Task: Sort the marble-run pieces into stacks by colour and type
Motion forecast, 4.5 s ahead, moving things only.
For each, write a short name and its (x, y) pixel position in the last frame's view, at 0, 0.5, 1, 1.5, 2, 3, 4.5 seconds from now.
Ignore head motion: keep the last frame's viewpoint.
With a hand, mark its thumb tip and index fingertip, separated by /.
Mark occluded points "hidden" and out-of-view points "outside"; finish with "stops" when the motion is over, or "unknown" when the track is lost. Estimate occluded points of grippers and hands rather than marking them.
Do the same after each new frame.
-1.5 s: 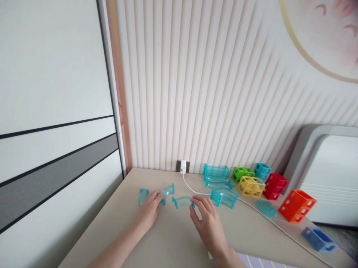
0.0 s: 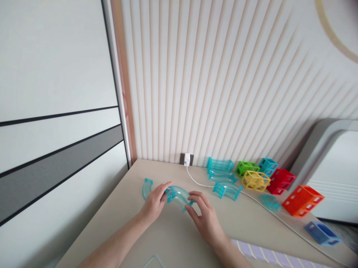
curved translucent teal track piece: (178, 198) (179, 195) (182, 192) (182, 192) (181, 192) (181, 193) (230, 206)
curved translucent teal track piece: (181, 193) (181, 190) (184, 188) (184, 187) (183, 188) (182, 190) (230, 204)
left hand: (163, 192)/(172, 183) (166, 193)/(169, 185) (177, 199)/(172, 176) (176, 198)/(173, 184) (176, 197)/(172, 182) (177, 197)/(173, 183) (222, 211)/(219, 200)
right hand: (188, 205)/(187, 201) (189, 204)/(190, 191) (193, 200)/(192, 190) (191, 200)/(194, 184) (192, 200)/(196, 181) (190, 201)/(191, 190) (240, 216)/(237, 198)

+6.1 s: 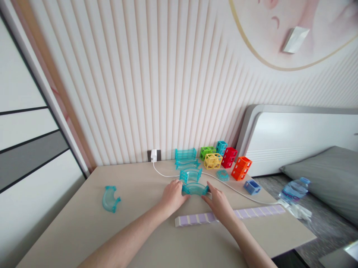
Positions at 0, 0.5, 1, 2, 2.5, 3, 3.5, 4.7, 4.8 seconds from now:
curved translucent teal track piece: (109, 199) (109, 199) (109, 199) (119, 199) (122, 199) (129, 207) (142, 195) (196, 186) (196, 186)
left hand: (188, 194)/(184, 190) (188, 195)/(184, 191) (176, 193)/(173, 185) (120, 191)/(119, 181) (123, 189)/(124, 181) (140, 201)/(141, 179) (135, 191)/(142, 183) (192, 192)/(192, 188) (191, 194)/(192, 188)
right hand: (205, 196)/(205, 182) (205, 195)/(208, 182) (209, 197)/(212, 180) (139, 217)/(130, 219) (141, 220)/(131, 210) (143, 210)/(138, 193) (154, 195)/(152, 187) (206, 190)/(206, 185) (206, 190)/(206, 185)

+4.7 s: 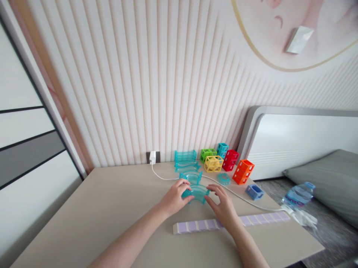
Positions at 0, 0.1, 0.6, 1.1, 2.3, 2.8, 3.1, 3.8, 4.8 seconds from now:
left hand: (192, 197)/(192, 193) (191, 199)/(192, 193) (186, 198)/(188, 185) (184, 190)/(187, 189) (184, 190)/(186, 192) (183, 195)/(186, 185) (183, 195)/(186, 194) (182, 195)/(184, 195) (140, 197)/(144, 198)
right hand: (206, 194)/(206, 189) (207, 195)/(206, 189) (206, 196)/(206, 186) (205, 196)/(206, 185) (205, 196)/(208, 183) (205, 199)/(208, 183) (205, 199)/(208, 183) (206, 199)/(209, 184) (143, 213)/(136, 202)

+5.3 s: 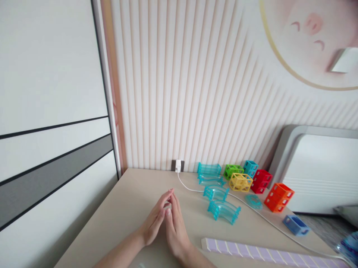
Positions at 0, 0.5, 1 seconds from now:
left hand: (164, 209)/(171, 192) (173, 242)/(182, 212) (174, 238)/(183, 213)
right hand: (167, 210)/(168, 192) (162, 217)/(160, 204) (161, 216)/(159, 204)

